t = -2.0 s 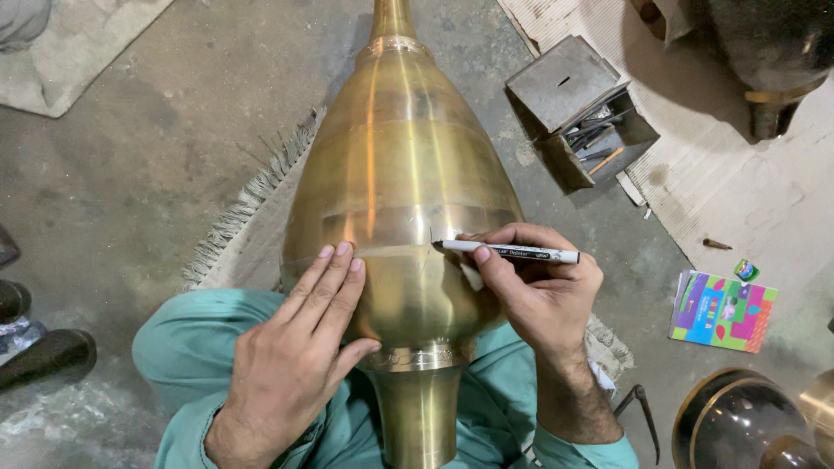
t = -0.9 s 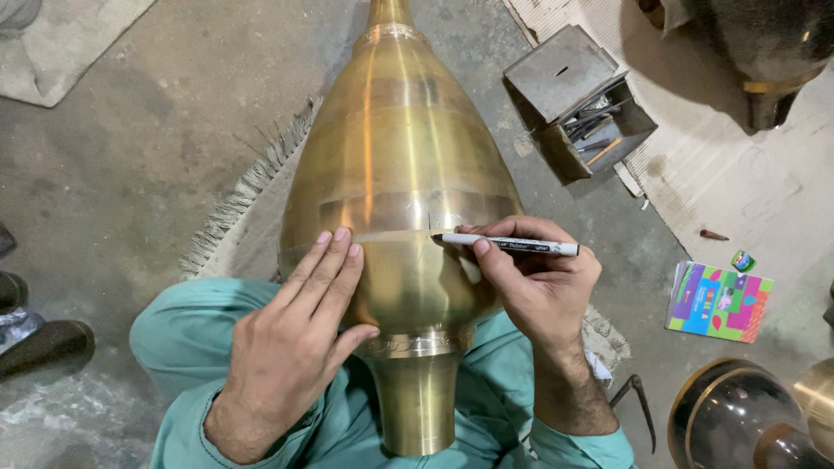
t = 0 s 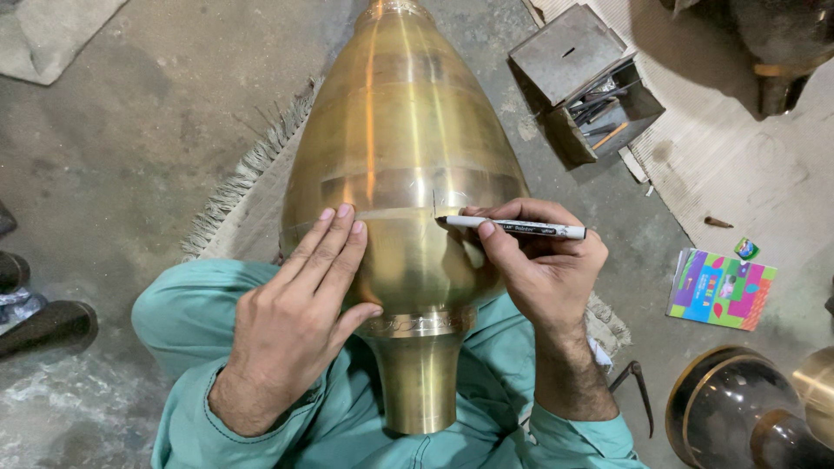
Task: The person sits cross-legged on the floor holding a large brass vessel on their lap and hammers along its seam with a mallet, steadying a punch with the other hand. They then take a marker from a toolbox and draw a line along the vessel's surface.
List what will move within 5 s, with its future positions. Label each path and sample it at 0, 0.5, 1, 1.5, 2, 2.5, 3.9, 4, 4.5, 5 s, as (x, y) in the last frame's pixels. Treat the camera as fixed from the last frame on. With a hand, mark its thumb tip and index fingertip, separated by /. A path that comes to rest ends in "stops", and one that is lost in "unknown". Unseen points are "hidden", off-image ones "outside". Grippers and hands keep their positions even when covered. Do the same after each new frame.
white marker with black tip: (512, 227) (510, 225) (511, 233) (512, 243) (512, 244) (512, 256) (511, 284) (509, 286) (505, 297) (506, 308)
left hand: (374, 311)/(359, 223) (373, 312)/(358, 222) (375, 310)/(358, 223) (377, 309)/(361, 220) (374, 308)/(358, 219) (375, 307)/(361, 216) (374, 305)/(361, 214) (374, 303)/(361, 215) (374, 301)/(362, 211) (374, 298)/(365, 207)
right hand: (491, 224)/(496, 211) (489, 223)/(495, 212) (489, 231)/(493, 215) (491, 244)/(495, 226) (491, 245)/(497, 229) (490, 256)/(497, 241) (485, 280)/(492, 271) (484, 282)/(490, 273) (479, 289)/(487, 283) (488, 301)/(499, 296)

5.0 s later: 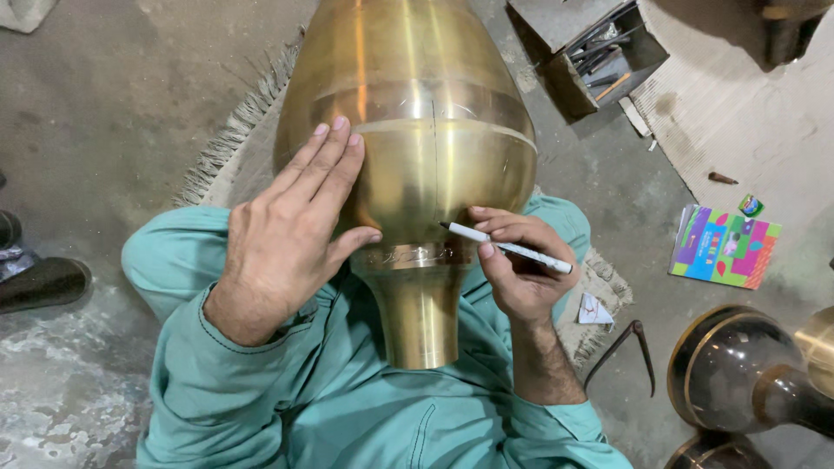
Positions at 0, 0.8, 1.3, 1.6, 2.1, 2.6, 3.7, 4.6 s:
white marker with black tip: (506, 246) (507, 227) (506, 228) (504, 235) (499, 241) stops
right hand: (487, 241)/(498, 235) (491, 223)/(503, 213) (486, 224)/(498, 217) (483, 229)/(497, 222) (474, 232)/(488, 227) (483, 236)/(498, 232) (477, 235)/(492, 232) (477, 234)/(491, 232)

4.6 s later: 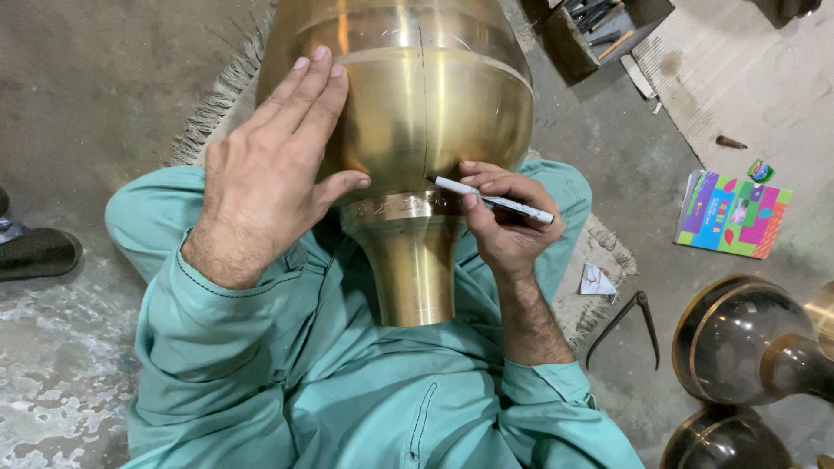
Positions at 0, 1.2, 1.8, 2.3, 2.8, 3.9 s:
large brass vessel: (396, 73) (395, 69) (395, 69) (397, 69) (389, 66) (366, 95)
white marker with black tip: (491, 198) (486, 204) (488, 200) (484, 203) (592, 150) (534, 124)
left hand: (357, 187)/(339, 67) (358, 185)/(340, 68) (358, 188)/(340, 69) (356, 186)/(338, 69) (344, 189)/(321, 70) outside/(286, 15)
right hand: (470, 191)/(485, 188) (466, 195)/(477, 191) (469, 194)/(483, 190) (465, 194)/(478, 192) (598, 148)/(602, 139) (552, 112)/(542, 100)

